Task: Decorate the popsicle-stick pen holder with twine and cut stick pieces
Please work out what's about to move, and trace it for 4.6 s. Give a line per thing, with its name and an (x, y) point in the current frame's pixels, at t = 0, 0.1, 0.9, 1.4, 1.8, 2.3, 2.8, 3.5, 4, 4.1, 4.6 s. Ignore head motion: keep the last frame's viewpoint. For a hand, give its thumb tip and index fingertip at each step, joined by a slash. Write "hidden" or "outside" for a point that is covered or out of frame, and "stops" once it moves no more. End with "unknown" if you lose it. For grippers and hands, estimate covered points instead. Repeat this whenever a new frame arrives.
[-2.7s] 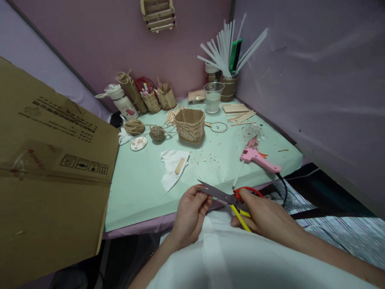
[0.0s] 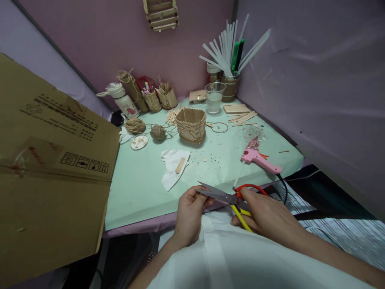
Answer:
red and yellow handled scissors: (232, 200) (232, 200) (234, 201) (235, 196) (231, 197) (231, 198) (231, 199) (237, 191) (231, 197) stops
right hand: (234, 216)/(243, 205) (234, 216)/(243, 205) (237, 213)/(242, 205) (236, 212)/(244, 202) (233, 212)/(242, 202) (233, 214)/(241, 202) (232, 213)/(241, 204) (237, 207)/(244, 205) (232, 213)/(239, 201) stops

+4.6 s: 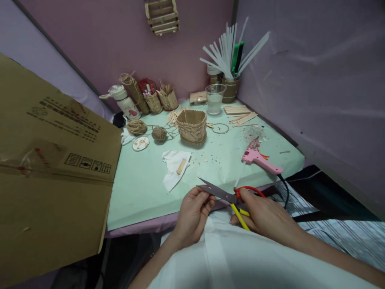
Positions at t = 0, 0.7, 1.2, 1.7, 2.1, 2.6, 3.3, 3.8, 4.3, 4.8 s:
red and yellow handled scissors: (233, 199) (249, 179) (227, 191) (239, 187) (236, 182) (229, 195) (230, 197) stops
small cut popsicle-stick piece: (209, 189) (217, 191) (208, 185) (220, 195) (220, 196) (206, 188) (206, 188) (207, 188) (207, 188) (208, 192)
left hand: (210, 189)/(209, 189) (216, 191)/(216, 195) (207, 187)/(207, 188) (219, 193)/(219, 196) (221, 195)/(219, 197) (209, 190)/(204, 188) (208, 190)/(205, 189) (209, 190)/(205, 189) (209, 190)/(206, 189) (210, 190)/(209, 189)
right hand: (234, 214)/(240, 202) (226, 196)/(230, 187) (225, 206)/(232, 197) (225, 194)/(227, 189) (226, 194)/(229, 190) (230, 209)/(240, 201) (229, 211)/(238, 202) (230, 212)/(238, 203) stops

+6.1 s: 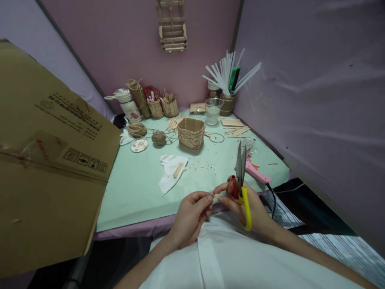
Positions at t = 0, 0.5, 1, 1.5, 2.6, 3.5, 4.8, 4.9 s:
red and yellow handled scissors: (240, 186) (233, 192) (222, 200) (221, 201) (225, 201) (226, 203) (226, 189) (225, 187)
small cut popsicle-stick piece: (216, 196) (215, 198) (200, 192) (200, 192) (203, 193) (204, 197) (210, 195) (210, 194)
left hand: (213, 195)/(214, 197) (215, 198)/(214, 202) (202, 193)/(198, 192) (202, 193)/(199, 193) (204, 193)/(202, 193) (206, 198)/(203, 196) (209, 193)/(209, 197) (210, 193)/(209, 197)
right hand: (218, 196)/(231, 195) (218, 200)/(225, 196) (222, 220)/(230, 205) (221, 222)/(229, 206) (224, 220)/(232, 205) (226, 221)/(236, 208) (210, 197)/(214, 190) (210, 198)/(215, 191)

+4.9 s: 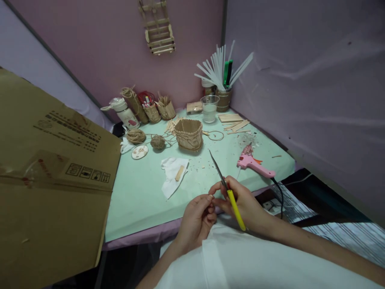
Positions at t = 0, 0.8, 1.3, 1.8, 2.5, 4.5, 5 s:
red and yellow handled scissors: (227, 187) (230, 200) (231, 203) (233, 197) (234, 203) (139, 185) (140, 184)
small cut popsicle-stick piece: (212, 196) (208, 200) (209, 201) (210, 199) (210, 202) (145, 224) (166, 191)
left hand: (212, 195)/(212, 199) (207, 204)/(208, 200) (207, 205)/(209, 202) (209, 201)/(210, 201) (207, 207)/(211, 202) (143, 222)/(145, 225) (165, 192)/(167, 195)
right hand: (212, 200)/(217, 192) (232, 218)/(241, 203) (233, 221)/(241, 206) (234, 212)/(242, 203) (234, 220)/(243, 203) (140, 197)/(143, 188) (176, 181)/(168, 183)

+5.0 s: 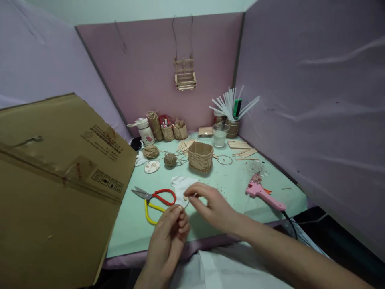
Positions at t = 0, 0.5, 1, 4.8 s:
small cut popsicle-stick piece: (181, 207) (228, 205) (228, 207) (220, 207)
left hand: (181, 208)/(181, 212) (228, 205)/(227, 207) (229, 208)/(229, 209) (221, 208)/(220, 208)
right hand: (191, 199)/(183, 199) (230, 207)/(227, 204) (233, 208)/(224, 206) unknown

